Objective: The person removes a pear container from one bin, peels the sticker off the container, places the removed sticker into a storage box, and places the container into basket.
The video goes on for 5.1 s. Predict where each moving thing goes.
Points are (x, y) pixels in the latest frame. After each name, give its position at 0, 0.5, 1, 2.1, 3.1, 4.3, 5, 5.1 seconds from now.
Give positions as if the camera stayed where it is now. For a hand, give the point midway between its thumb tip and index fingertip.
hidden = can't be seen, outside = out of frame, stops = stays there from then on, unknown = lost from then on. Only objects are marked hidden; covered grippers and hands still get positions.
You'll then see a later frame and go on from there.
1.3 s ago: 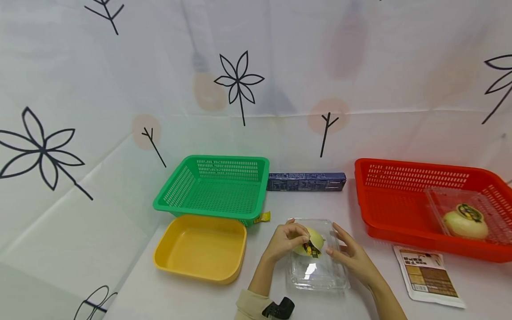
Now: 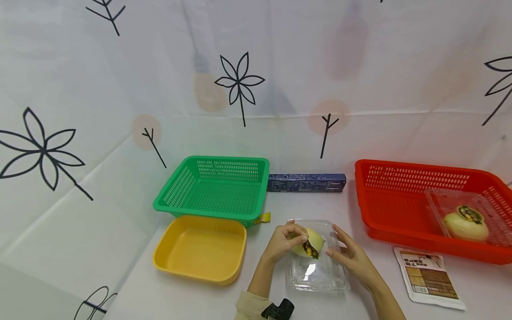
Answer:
round black and yellow sticker: (311, 249) (311, 249) (310, 248) (308, 248) (306, 247) (303, 243) (303, 240) (305, 238)
left hand: (314, 239) (314, 238) (313, 238) (312, 237) (310, 237) (307, 236) (307, 230) (305, 231)

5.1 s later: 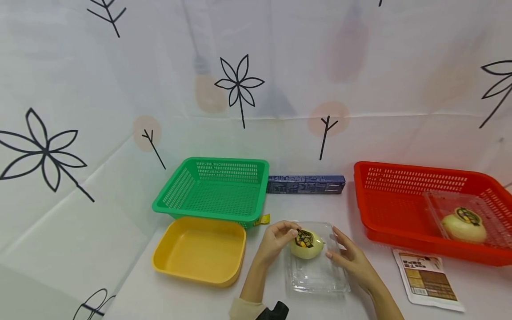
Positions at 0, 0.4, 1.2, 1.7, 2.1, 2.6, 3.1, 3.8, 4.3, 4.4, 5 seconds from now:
round black and yellow sticker: (304, 239) (263, 239) (197, 242) (196, 246) (197, 247) (194, 242) stops
left hand: (305, 232) (265, 234) (197, 238) (198, 241) (199, 245) (197, 242) (192, 238) (221, 230) (280, 235) (286, 236) (299, 248)

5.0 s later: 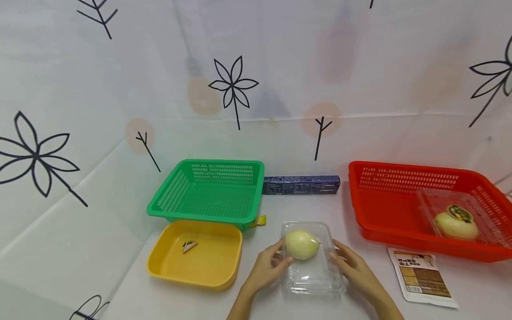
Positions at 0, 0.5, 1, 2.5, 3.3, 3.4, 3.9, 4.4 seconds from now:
clear plastic pear container: (312, 258) (310, 257) (299, 236) (222, 180) (201, 181) (201, 182) (198, 192) (199, 195)
left hand: (296, 249) (296, 257) (284, 239) (205, 192) (185, 187) (184, 188) (184, 193) (188, 196)
right hand: (339, 249) (342, 259) (331, 242) (248, 194) (221, 193) (220, 193) (216, 197) (217, 199)

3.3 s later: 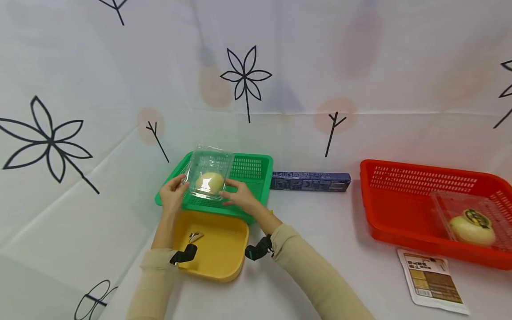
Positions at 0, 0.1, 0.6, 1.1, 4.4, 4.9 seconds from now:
clear plastic pear container: (210, 173) (209, 175) (206, 185) stops
clear plastic pear container: (474, 221) (474, 221) (474, 221) (474, 221) (416, 211) (417, 204)
left hand: (193, 179) (192, 181) (192, 185) (196, 188) (415, 206) unknown

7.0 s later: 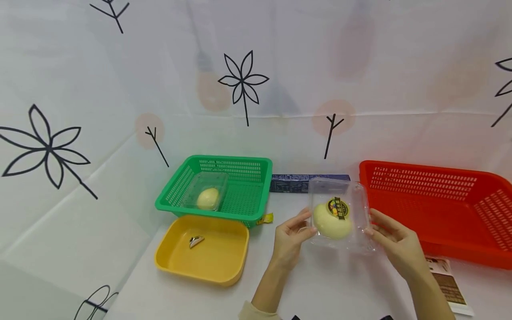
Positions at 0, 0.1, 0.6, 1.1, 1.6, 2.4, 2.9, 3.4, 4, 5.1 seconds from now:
clear plastic pear container: (340, 214) (335, 217) (317, 234) (311, 248) stops
round black and yellow sticker: (338, 208) (338, 208) (338, 208) (338, 208) (338, 208) (338, 208) (338, 208) (338, 208) (312, 244) (311, 243)
left hand: (321, 223) (316, 225) (300, 241) (297, 249) (303, 245) (313, 230) (317, 236) (317, 237) (316, 235) (315, 230)
right hand: (378, 219) (372, 223) (350, 242) (343, 251) (342, 252) (342, 254) (342, 254) (342, 255) (342, 249) (339, 241)

